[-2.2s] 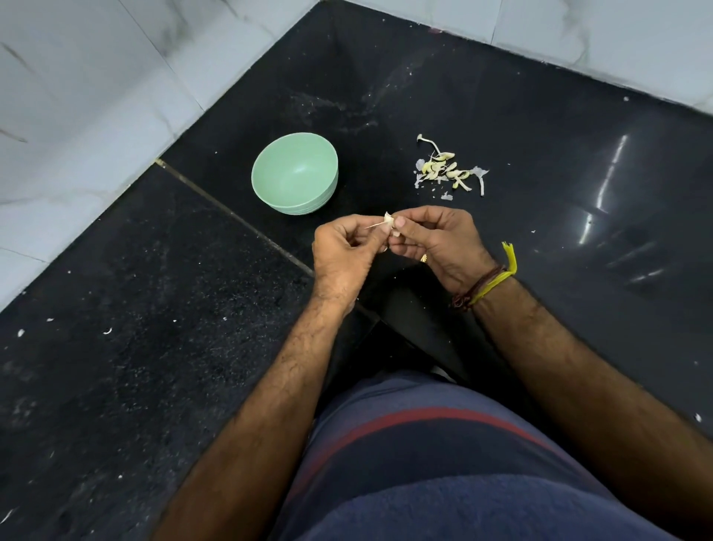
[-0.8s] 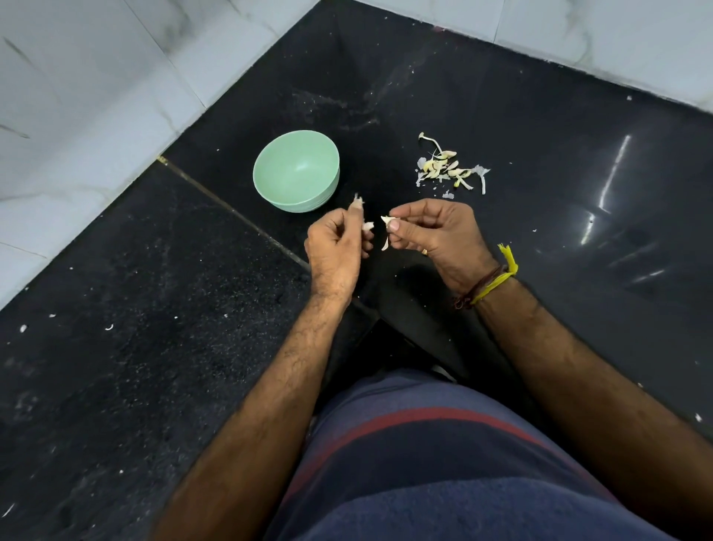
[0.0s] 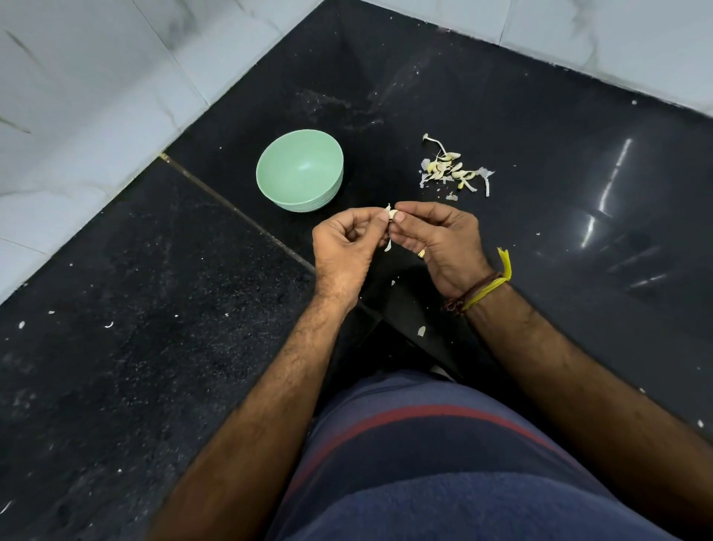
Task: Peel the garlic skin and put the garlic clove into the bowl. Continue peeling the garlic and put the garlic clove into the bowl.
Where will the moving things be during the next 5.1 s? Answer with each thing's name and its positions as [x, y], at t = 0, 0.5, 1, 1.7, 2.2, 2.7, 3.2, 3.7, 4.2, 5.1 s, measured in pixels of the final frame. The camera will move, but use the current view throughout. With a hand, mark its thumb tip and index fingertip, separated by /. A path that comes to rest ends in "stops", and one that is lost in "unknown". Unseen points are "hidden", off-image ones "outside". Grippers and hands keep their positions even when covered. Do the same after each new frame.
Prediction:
small garlic clove: [392, 214] [396, 219] [394, 220] [393, 224] [396, 218] [395, 224] [395, 231] [388, 232] [399, 197] [315, 190]
left hand: [383, 216]/[384, 214] [391, 224]/[389, 215] [391, 229]/[391, 219] [386, 233]/[389, 222] [382, 221]/[385, 216] [388, 228]/[389, 226] [388, 233]/[394, 231] [388, 235]/[385, 237] [367, 228]/[367, 232] [351, 216]/[352, 232]
right hand: [396, 220]/[396, 210] [399, 224]/[399, 219] [398, 224]/[395, 220] [398, 225]/[396, 222] [403, 222]/[401, 209] [396, 227]/[396, 214] [400, 231]/[393, 221] [390, 230]/[387, 229] [400, 199]/[396, 192] [367, 144]/[351, 142]

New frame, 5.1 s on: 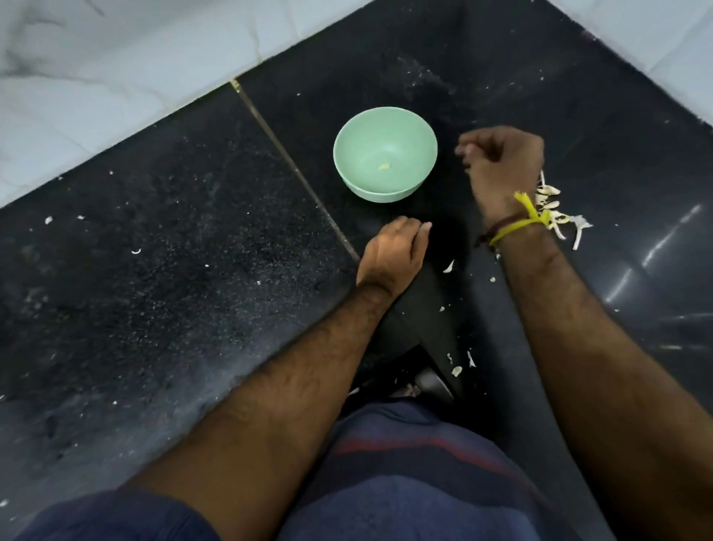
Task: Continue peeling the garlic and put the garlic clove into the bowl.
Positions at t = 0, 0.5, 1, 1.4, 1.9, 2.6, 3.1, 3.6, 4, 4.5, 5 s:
small garlic clove: hidden hidden hidden hidden hidden hidden [502, 250] [473, 265] [477, 270] [471, 280] [471, 284]
left hand: [422, 224]/[415, 240] [467, 264]/[451, 242] [447, 231]/[442, 232] [449, 233]/[443, 233] [450, 233]/[443, 232] [442, 235]/[446, 228] [429, 248]/[434, 244] [447, 266]/[446, 246] [448, 262]/[448, 256] [445, 260]/[446, 249] [441, 261]/[442, 250]
right hand: [471, 153]/[455, 145] [570, 229]/[566, 215] [550, 192]/[547, 193] [523, 185]/[531, 191] [549, 186]/[540, 180] [546, 202]/[538, 202] [508, 247]/[517, 258] [474, 262]/[478, 266] [481, 269]/[477, 265] [472, 284]/[475, 283] [475, 282]/[473, 283]

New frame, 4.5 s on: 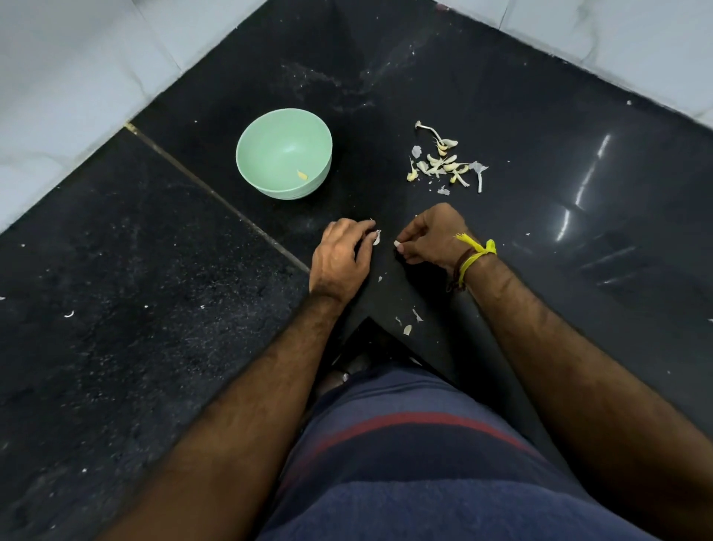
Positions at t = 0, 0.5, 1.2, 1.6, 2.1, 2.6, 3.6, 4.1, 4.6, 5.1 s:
left hand: [370, 234]/[368, 224] [367, 235]/[365, 226] [371, 233]/[366, 234] [369, 235]/[365, 235] [370, 235]/[364, 230] [365, 238]/[366, 232] [401, 243]/[405, 238] [396, 246]/[397, 244] [392, 247]/[395, 243] [384, 244]/[392, 248]
right hand: [400, 248]/[401, 247] [403, 246]/[401, 247] [402, 244]/[406, 244] [403, 244]/[406, 245] [405, 242]/[407, 244] [407, 245]/[410, 240] [411, 237]/[411, 237] [404, 243]/[401, 245] [401, 247]/[398, 251] [401, 239]/[398, 244]

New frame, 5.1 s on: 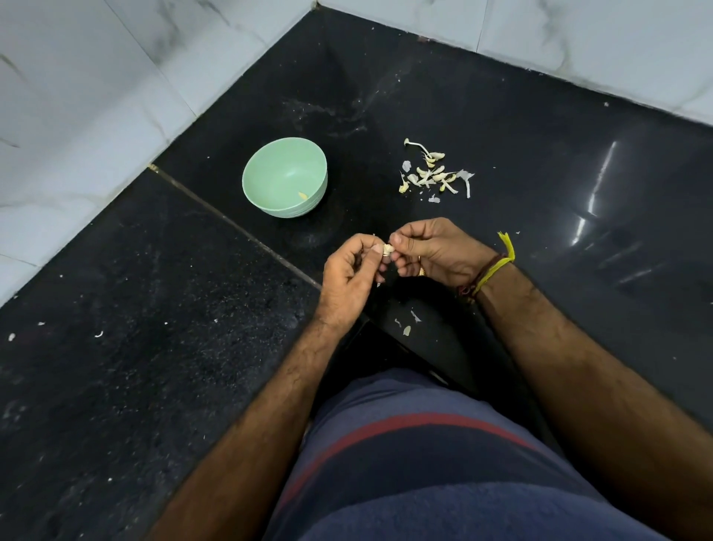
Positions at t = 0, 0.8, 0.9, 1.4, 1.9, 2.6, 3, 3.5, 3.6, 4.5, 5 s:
small garlic clove: [388, 250] [376, 240] [374, 237] [391, 225] [385, 229] [383, 235] [380, 238] stops
left hand: [376, 248]/[384, 252] [369, 241]/[372, 245] [368, 238]/[370, 243] [370, 237]/[374, 241] [381, 237]/[380, 232] [372, 245]/[378, 240] [376, 240]/[375, 241] [372, 242]/[373, 239] [371, 244]/[372, 240] [375, 244]/[376, 246] [369, 241]/[372, 242]
right hand: [390, 242]/[387, 247] [376, 249]/[376, 238] [376, 243]/[375, 234] [393, 229]/[386, 223] [387, 233]/[383, 226] [384, 239]/[379, 236] [383, 242]/[381, 236] [379, 241]/[380, 240] [379, 243]/[380, 241] [381, 245]/[378, 242] [378, 245]/[375, 238]

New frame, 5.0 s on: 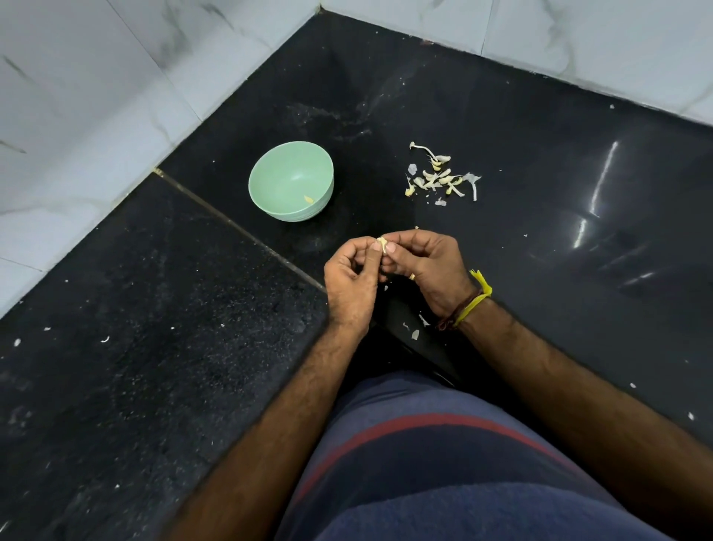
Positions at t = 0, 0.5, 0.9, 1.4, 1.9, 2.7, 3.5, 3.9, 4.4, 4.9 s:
small garlic clove: [383, 244] [383, 243] [382, 248] [385, 245] [383, 249] [384, 249] [387, 258] [385, 256] [406, 234] [321, 175]
left hand: [377, 245]/[380, 246] [375, 245]/[378, 248] [376, 255]/[374, 256] [379, 248]/[380, 240] [377, 253]/[376, 255] [376, 258]/[378, 253] [383, 261]/[378, 266] [383, 258]/[376, 258] [362, 255]/[363, 258] [363, 251]/[358, 260]
right hand: [386, 249]/[383, 242] [385, 253]/[380, 242] [386, 248]/[380, 246] [389, 243]/[387, 241] [389, 247]/[386, 244] [385, 251]/[386, 245] [391, 260]/[384, 252] [389, 262]/[387, 252] [402, 241]/[403, 230] [315, 181]/[312, 171]

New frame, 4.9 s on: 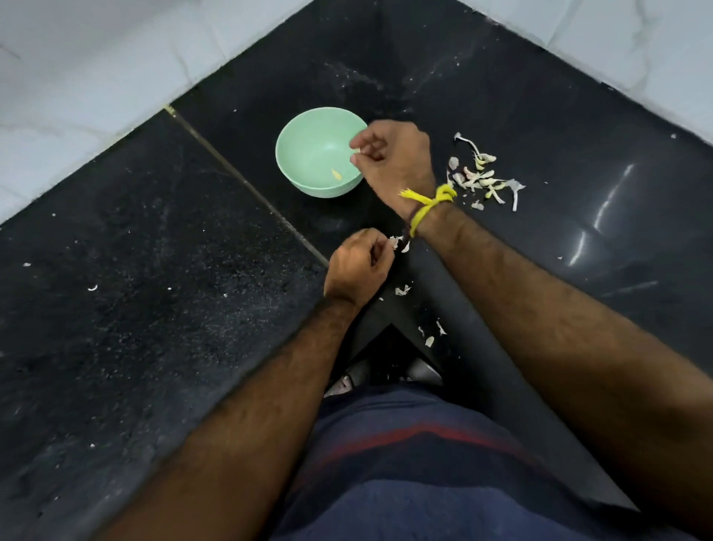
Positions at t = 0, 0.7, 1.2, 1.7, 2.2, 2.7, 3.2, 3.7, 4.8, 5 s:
small garlic clove: [356, 152] [314, 171] stops
papery garlic skin scraps: [401, 242] [401, 242] [401, 242] [401, 242] [401, 242] [401, 242] [412, 223] hidden hidden hidden
left hand: [389, 243]/[381, 252] [392, 241]/[384, 247] [419, 268]/[390, 241] [418, 252]/[390, 218] [391, 263]/[377, 236] [415, 296]/[382, 237] [399, 234]/[386, 205] [418, 237]/[403, 212] [396, 251]/[405, 240] [395, 247]/[399, 249]
right hand: [355, 159]/[354, 147] [476, 197]/[469, 189] [488, 230]/[480, 222] [455, 236]/[444, 220] [423, 363]/[430, 306] [437, 243]/[429, 231] [415, 224]/[406, 213] [458, 186]/[445, 179] [448, 243]/[453, 244] [442, 245]/[443, 247]

